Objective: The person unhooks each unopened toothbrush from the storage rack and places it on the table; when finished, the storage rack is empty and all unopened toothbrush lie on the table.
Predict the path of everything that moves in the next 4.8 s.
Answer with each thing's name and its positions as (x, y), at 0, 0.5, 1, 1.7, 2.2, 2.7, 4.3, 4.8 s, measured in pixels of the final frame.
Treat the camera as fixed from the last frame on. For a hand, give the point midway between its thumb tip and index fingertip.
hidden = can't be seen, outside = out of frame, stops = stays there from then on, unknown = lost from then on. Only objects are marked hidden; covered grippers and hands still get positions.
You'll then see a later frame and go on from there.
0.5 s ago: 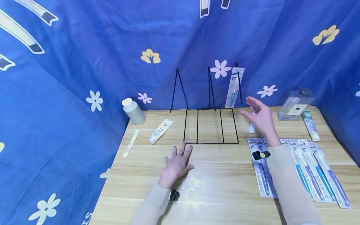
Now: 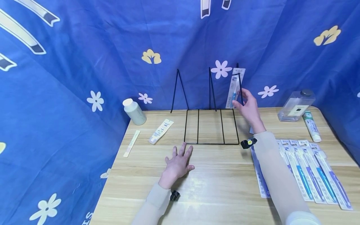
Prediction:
packaged blue toothbrush: (235, 89) (235, 89) (240, 89) (259, 99) (275, 114) (307, 136) hidden hidden
right hand: (227, 95) (225, 97) (228, 98) (249, 108) (269, 119) (307, 136) unknown

